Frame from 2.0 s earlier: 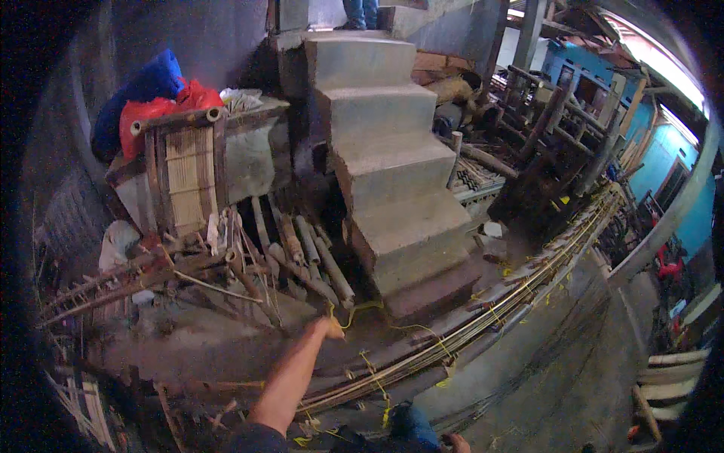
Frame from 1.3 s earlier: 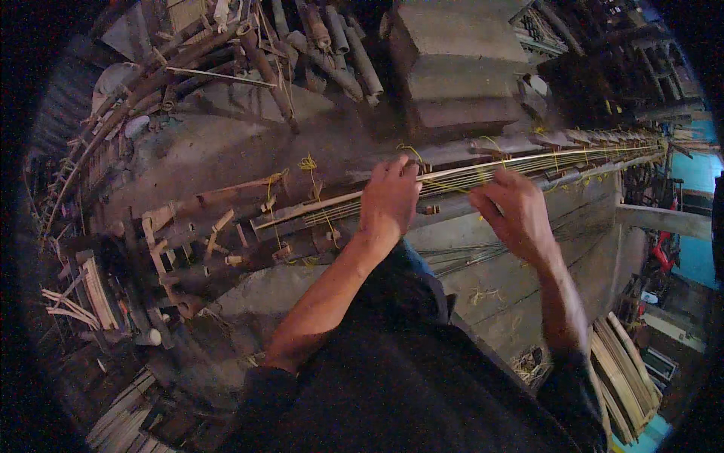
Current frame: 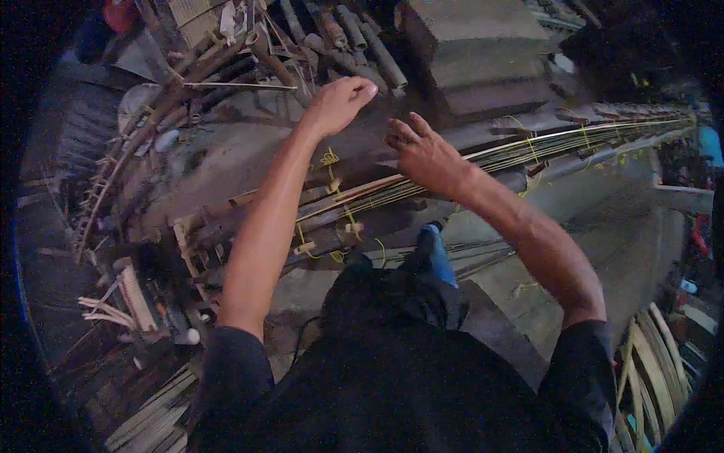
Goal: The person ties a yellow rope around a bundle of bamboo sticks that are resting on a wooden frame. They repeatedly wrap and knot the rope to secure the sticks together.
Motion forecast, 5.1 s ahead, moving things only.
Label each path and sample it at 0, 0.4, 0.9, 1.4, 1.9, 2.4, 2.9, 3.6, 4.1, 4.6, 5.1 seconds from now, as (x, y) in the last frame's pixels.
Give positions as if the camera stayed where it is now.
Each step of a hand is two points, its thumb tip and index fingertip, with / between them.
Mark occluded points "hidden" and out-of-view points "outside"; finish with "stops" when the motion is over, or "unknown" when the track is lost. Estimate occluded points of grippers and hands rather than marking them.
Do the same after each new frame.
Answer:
yellow rope: (343, 204) (380, 225) (335, 188) (374, 229) (357, 205) (370, 204) (368, 203) (345, 214) stops
yellow rope: (302, 236) (302, 236) (302, 236) (302, 236) (302, 236) (302, 236) (302, 236) (302, 236) (243, 202) (298, 269) (295, 224)
left hand: (368, 93)/(362, 91) (358, 221)/(352, 218) (372, 208)/(366, 205) (358, 213)/(359, 208) (358, 133)/(352, 148) (361, 132)/(361, 143) (357, 128)/(356, 135) (297, 141)/(295, 147) (312, 222)/(312, 210) (309, 220)/(309, 216) (304, 136)/(294, 152)
right hand: (405, 177)/(398, 167) (378, 267)/(379, 259) (324, 175)/(336, 168) (346, 257)/(343, 255) (347, 269)/(353, 268) (344, 257)/(347, 251) (348, 272)/(354, 270) (350, 279)/(351, 270) (261, 236)/(260, 226) (302, 268)/(291, 256) (308, 302)/(294, 287)

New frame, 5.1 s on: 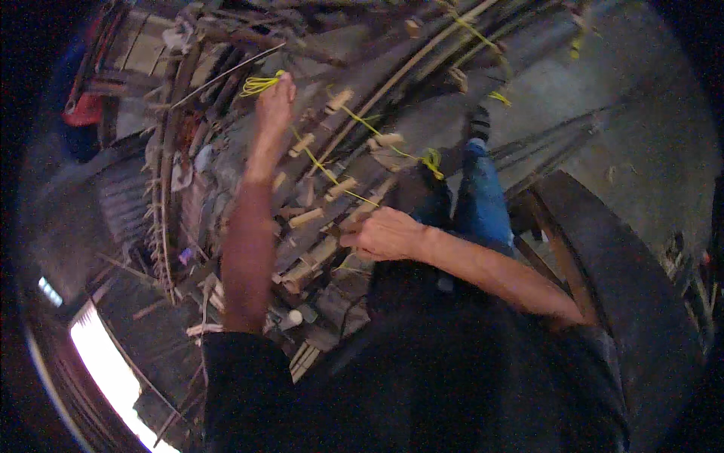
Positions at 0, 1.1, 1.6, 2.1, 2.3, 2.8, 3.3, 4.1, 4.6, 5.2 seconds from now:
left hand: (286, 79)/(289, 99) (633, 8)/outside (631, 16)/outside (625, 175)/(621, 154) (627, 189)/(623, 173) (557, 70)/(544, 63) (506, 40)/(487, 35) outside unknown
right hand: (370, 252)/(347, 240) (588, 131)/(584, 134) (596, 129)/(594, 132) unknown

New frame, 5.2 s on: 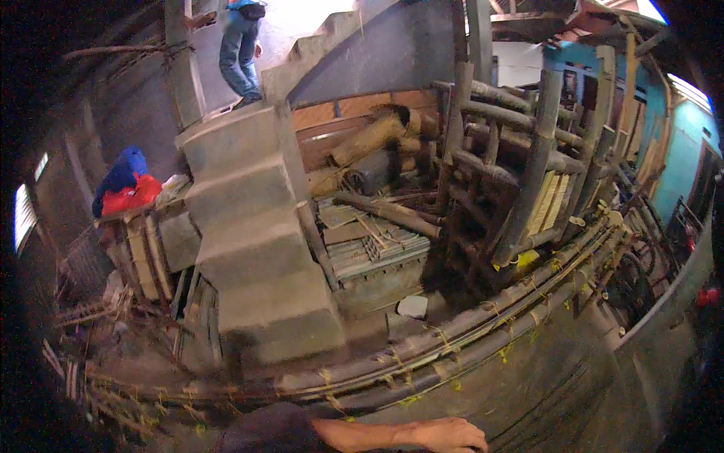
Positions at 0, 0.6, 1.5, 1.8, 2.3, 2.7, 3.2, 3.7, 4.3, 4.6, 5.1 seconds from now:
long dark bamboo strip: (413, 356) (438, 334) (465, 308) (512, 302) (518, 301) (510, 311) (501, 307) (495, 318) hidden hidden hidden
yellow rope: hidden hidden hidden hidden hidden hidden (589, 221) (589, 221) (576, 225) (587, 236) (576, 243)
left hand: outside/(478, 452) (563, 363)/(564, 361) (575, 230)/(572, 231) (622, 209)/(618, 202) (604, 222)/(597, 225) (588, 225)/(586, 235) (583, 228)/(580, 234) (580, 236)/(577, 236) (585, 232)/(582, 235) (585, 228)/(583, 231) (553, 230)/(546, 234)
right hand: outside (597, 368)/(594, 371) (598, 266)/(595, 266) (613, 200)/(605, 199) (620, 196)/(616, 196) (601, 192)/(601, 195) (594, 212)/(593, 215) (598, 244)/(593, 244) (565, 214)/(566, 217) (601, 249)/(601, 252) (612, 257)/(609, 255)

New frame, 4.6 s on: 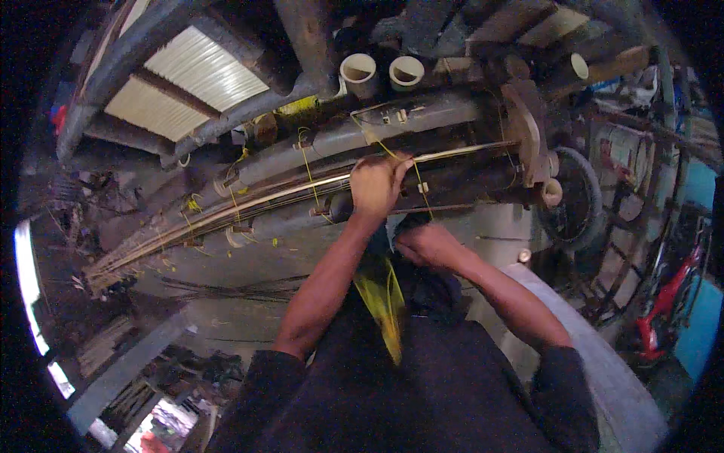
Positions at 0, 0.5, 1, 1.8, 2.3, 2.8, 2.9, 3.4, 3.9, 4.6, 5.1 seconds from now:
yellow rope: (409, 176) (393, 170) (429, 157) stops
yellow rope: (506, 142) (506, 142) (496, 154) (468, 152) hidden hidden hidden (524, 156) stops
yellow rope: (309, 172) (309, 172) (309, 172) (309, 172) (285, 203) (263, 235) (266, 155) (321, 158) (319, 179) (248, 204) hidden
yellow rope: hidden hidden hidden hidden hidden (242, 205) (242, 205) (242, 205) (242, 205) (242, 205) (239, 187)
left hand: (407, 159)/(402, 158) (384, 89)/(375, 88) (492, 165)/(483, 162) (505, 58)/(496, 78) (360, 78)/(358, 79) (318, 186)/(315, 182) (326, 184)/(321, 184) (322, 184)/(316, 184) (310, 99)/(316, 108) (237, 210)/(243, 201) (260, 216)/(262, 213)
right hand: (395, 248)/(406, 246) (472, 259)/(481, 242) (532, 149)/(525, 146) (466, 232)/(459, 226) (507, 300)/(509, 289) (211, 186)/(229, 169) (240, 127)/(255, 119) (280, 122)/(294, 108) (315, 256)/(311, 248) (251, 252)/(256, 246) (234, 181)/(238, 173)

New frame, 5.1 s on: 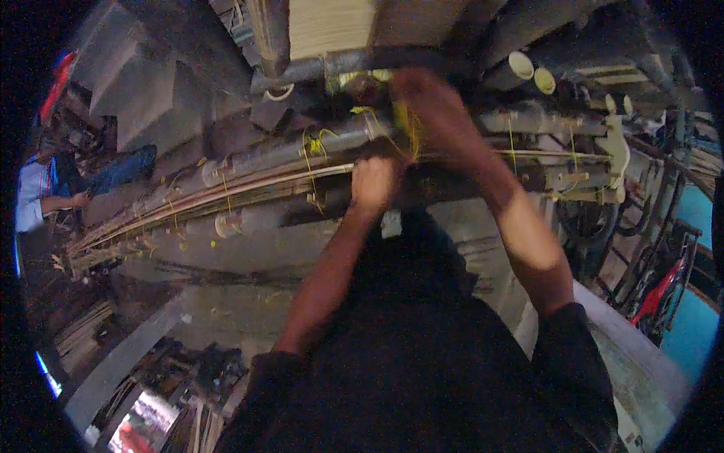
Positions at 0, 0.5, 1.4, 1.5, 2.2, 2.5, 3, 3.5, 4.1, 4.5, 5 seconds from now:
yellow rope: (408, 130) (415, 166) (405, 170) (405, 170) (405, 170) hidden hidden hidden hidden hidden hidden
yellow rope: (311, 164) (312, 162) (313, 158) (319, 196) (326, 174) (326, 174) (326, 174) (326, 174) hidden hidden hidden
yellow rope: hidden hidden (226, 205) (226, 205) (226, 205) (219, 265) (214, 204) (260, 196) (221, 204) (189, 212) (189, 212)
yellow rope: hidden hidden hidden hidden hidden (168, 219) (168, 219) (145, 218) (117, 216) (166, 196) (173, 223)
left hand: (407, 171)/(405, 169) (418, 79)/(414, 90) (319, 184)/(315, 181) (315, 182)/(312, 180) (240, 118)/(244, 112) (231, 206)/(233, 198) (239, 201)/(240, 196) (236, 121)/(243, 120) (186, 219)/(186, 213) (190, 212)/(192, 206) (188, 146)/(194, 156)
right hand: (396, 122)/(393, 115) (392, 242)/(371, 224) (286, 167)/(283, 156) (301, 243)/(294, 235) (273, 288)/(277, 265) (184, 235)/(190, 232) (214, 225)/(217, 218) (237, 276)/(224, 258) (133, 236)/(136, 233) (166, 175)/(175, 167) (198, 265)/(193, 257)

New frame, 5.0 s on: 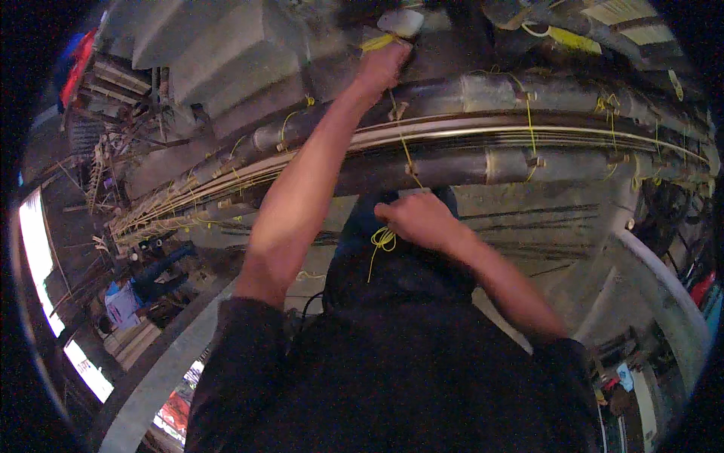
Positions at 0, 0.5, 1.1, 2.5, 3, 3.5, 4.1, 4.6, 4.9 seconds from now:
yellow rope: (404, 145) (355, 136) (355, 136) hidden hidden hidden hidden hidden hidden
yellow rope: (284, 127) (284, 127) (278, 124) hidden (300, 151) hidden hidden hidden hidden
yellow rope: hidden hidden (227, 161) (242, 138) (253, 174) (202, 189) (202, 189) (202, 189) hidden
yellow rope: hidden hidden hidden (204, 177) (204, 177) (204, 177) (172, 200) (233, 185) (244, 176)
left hand: (413, 41)/(411, 59) (292, 109)/(304, 108) (315, 152)/(318, 146) (260, 160)/(267, 159) (243, 108)/(252, 125) (188, 189)/(192, 178) (207, 183)/(208, 177) (198, 180)/(206, 182) (214, 124)/(219, 131)
right hand: (394, 218)/(384, 206) (314, 212)/(318, 199) (267, 130)/(267, 128) (223, 120)/(232, 103) (270, 232)/(263, 220) (311, 270)/(311, 254) (150, 204)/(149, 196) (220, 229)/(218, 224) (211, 205)/(202, 197)

